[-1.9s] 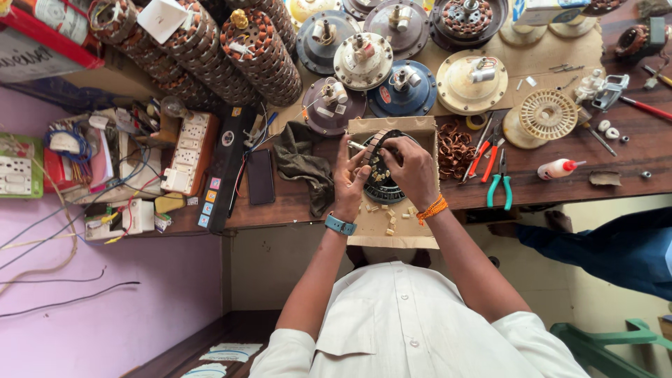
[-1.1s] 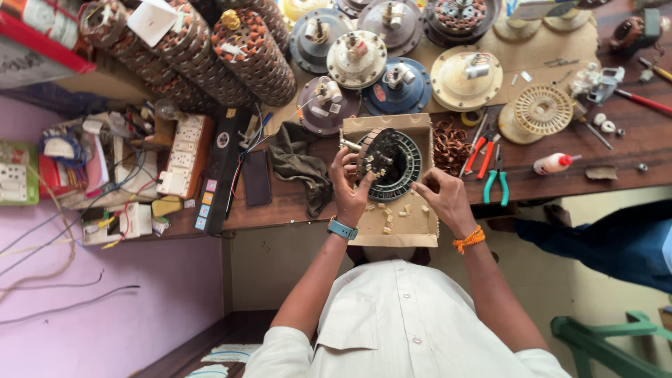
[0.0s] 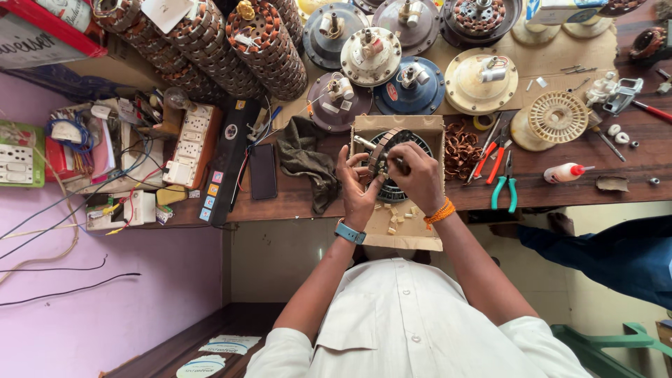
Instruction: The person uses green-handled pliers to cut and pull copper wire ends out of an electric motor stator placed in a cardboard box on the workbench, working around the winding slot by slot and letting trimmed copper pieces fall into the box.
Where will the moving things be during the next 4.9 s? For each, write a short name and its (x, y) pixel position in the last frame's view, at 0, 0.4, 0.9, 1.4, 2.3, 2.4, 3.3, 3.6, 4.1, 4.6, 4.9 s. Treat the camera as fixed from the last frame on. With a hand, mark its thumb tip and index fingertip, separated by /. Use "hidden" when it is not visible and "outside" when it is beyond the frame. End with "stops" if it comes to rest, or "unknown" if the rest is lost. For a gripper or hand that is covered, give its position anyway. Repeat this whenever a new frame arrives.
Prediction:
black motor stator with metal shaft: (385, 153) (392, 157) (391, 159) (385, 156) (393, 160) (393, 160) (394, 157) (397, 161) (391, 161) (392, 158) (397, 159)
left hand: (382, 177)/(342, 146) (379, 169)/(340, 138) (375, 167)/(336, 135) (372, 166)/(334, 138) (378, 166)/(350, 129) (378, 166)/(355, 128) (381, 174)/(352, 141) (383, 166)/(347, 127) (385, 167)/(355, 127) (383, 167)/(377, 130) (384, 170)/(384, 141)
right hand: (391, 159)/(391, 153) (426, 221)/(424, 215) (443, 192)/(440, 185) (387, 162)/(388, 152) (430, 192)/(429, 185) (423, 182)/(421, 174) (424, 197)/(424, 190) (426, 181)/(427, 172) (400, 158)/(398, 148) (394, 162)/(397, 149) (400, 163)/(404, 154)

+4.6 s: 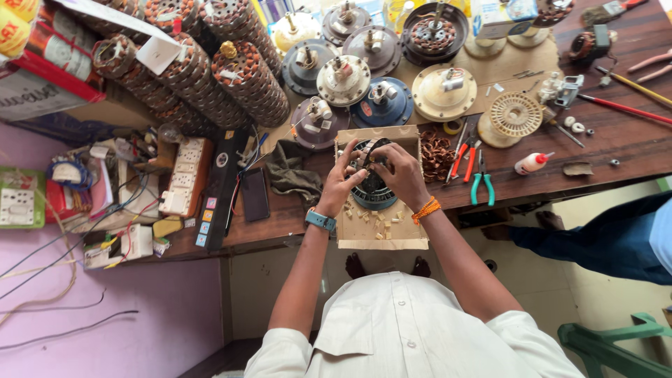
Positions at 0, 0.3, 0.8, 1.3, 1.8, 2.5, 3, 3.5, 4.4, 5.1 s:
left hand: (365, 173)/(355, 141) (366, 176)/(363, 150) (372, 184)/(356, 161) (371, 185)/(338, 155) (372, 186)/(356, 158) (367, 184)/(339, 153) (366, 184)/(331, 151) (368, 184)/(340, 155) (369, 187)/(354, 163) (370, 179)/(338, 144)
right hand: (373, 166)/(374, 154) (379, 168)/(381, 158) (407, 211)/(409, 203) (408, 201)/(408, 195) (371, 171)/(369, 161) (407, 189)/(405, 181) (369, 172)/(369, 164) (406, 203)/(406, 198) (390, 183)/(393, 178) (398, 174)/(400, 174)

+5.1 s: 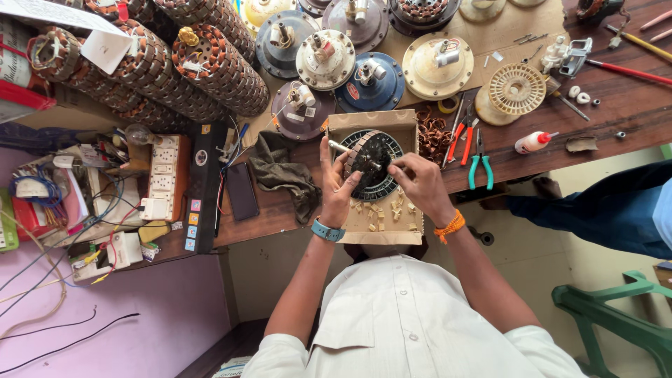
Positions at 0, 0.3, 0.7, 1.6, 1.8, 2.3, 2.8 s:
left hand: (361, 175)/(324, 137) (359, 176)/(323, 136) (358, 177)/(321, 141) (306, 190)/(299, 179) (311, 202)/(301, 188) (304, 195)/(288, 182) (292, 189)/(279, 182)
right hand: (390, 168)/(393, 167) (369, 155)/(371, 150) (365, 167)/(369, 161) (436, 207)/(437, 196) (413, 215)/(426, 192) (416, 206)/(422, 186) (419, 180)/(420, 170)

